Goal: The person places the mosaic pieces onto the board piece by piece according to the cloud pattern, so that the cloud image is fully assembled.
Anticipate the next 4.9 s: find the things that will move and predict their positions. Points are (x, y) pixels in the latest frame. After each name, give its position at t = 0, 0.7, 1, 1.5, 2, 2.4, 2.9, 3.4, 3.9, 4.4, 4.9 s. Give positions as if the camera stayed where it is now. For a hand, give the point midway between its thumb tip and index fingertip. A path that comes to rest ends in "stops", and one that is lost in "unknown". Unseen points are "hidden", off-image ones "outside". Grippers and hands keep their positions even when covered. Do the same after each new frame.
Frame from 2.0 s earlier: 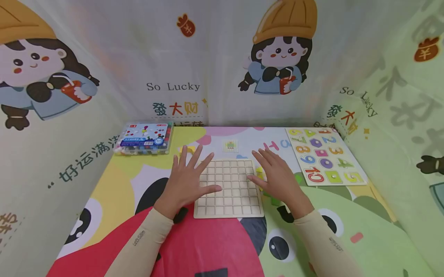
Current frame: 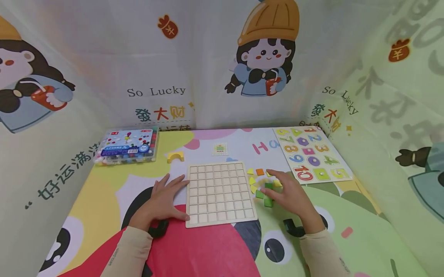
orange square mosaic tile: (260, 172) (260, 172) (259, 173) (260, 171) (232, 172) (218, 174) stops
right hand: (265, 182) (262, 173) (260, 174) (258, 176) (230, 175) (216, 178) (216, 177) (216, 177) (216, 178) (230, 177) (268, 173)

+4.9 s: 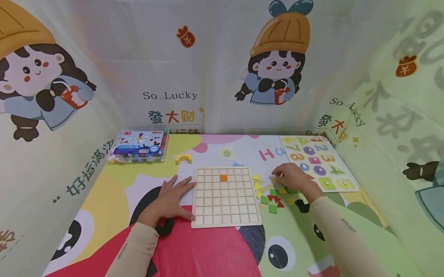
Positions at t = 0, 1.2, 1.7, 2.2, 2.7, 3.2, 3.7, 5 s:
yellow mosaic tile: (275, 181) (274, 181) (271, 177) (243, 174) (231, 177) stops
right hand: (274, 179) (273, 183) (269, 181) (240, 178) (228, 181) stops

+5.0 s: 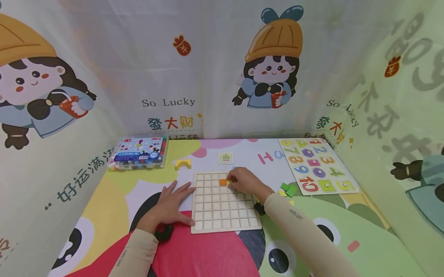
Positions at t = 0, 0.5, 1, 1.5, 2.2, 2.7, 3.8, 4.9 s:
yellow mosaic tile: (282, 193) (282, 193) (282, 193) (281, 193) (281, 193) (281, 193) (239, 188) (238, 190)
right hand: (227, 186) (235, 180) (264, 188) (281, 196) (281, 197) (279, 197) (238, 191) (237, 192)

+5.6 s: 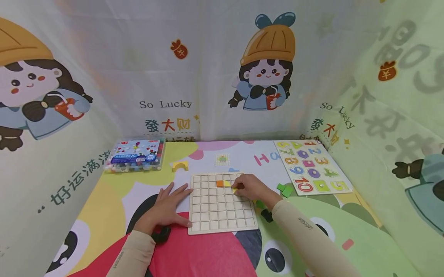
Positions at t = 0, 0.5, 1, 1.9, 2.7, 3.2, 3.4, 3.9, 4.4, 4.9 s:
yellow mosaic tile: hidden hidden hidden (287, 204) (280, 201) (247, 196) (239, 194) stops
right hand: (233, 193) (234, 195) (256, 196) (285, 210) (279, 206) (245, 200) (238, 199) (235, 199) stops

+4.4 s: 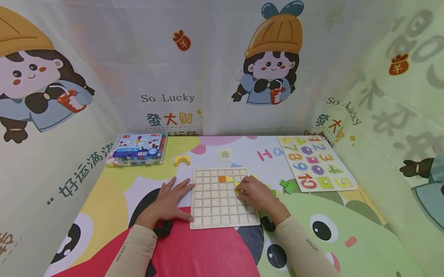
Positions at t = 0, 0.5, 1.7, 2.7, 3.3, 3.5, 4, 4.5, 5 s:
yellow mosaic tile: (255, 177) (255, 177) (255, 178) (233, 177) (214, 180) stops
right hand: (237, 197) (236, 197) (256, 180) (233, 180) (213, 184) (213, 184) (213, 184) (212, 183) (218, 180)

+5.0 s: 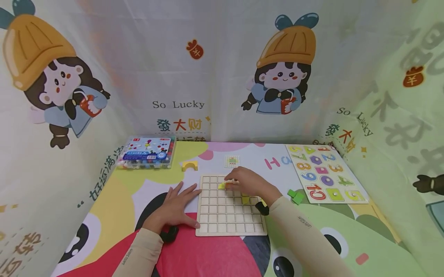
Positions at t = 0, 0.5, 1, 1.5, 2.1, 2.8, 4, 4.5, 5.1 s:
yellow mosaic tile: (263, 195) (263, 195) (263, 195) (262, 194) (266, 196) (266, 195) (213, 193) stops
right hand: (225, 187) (254, 195) (264, 193) (262, 196) (266, 200) (266, 199) (212, 197) stops

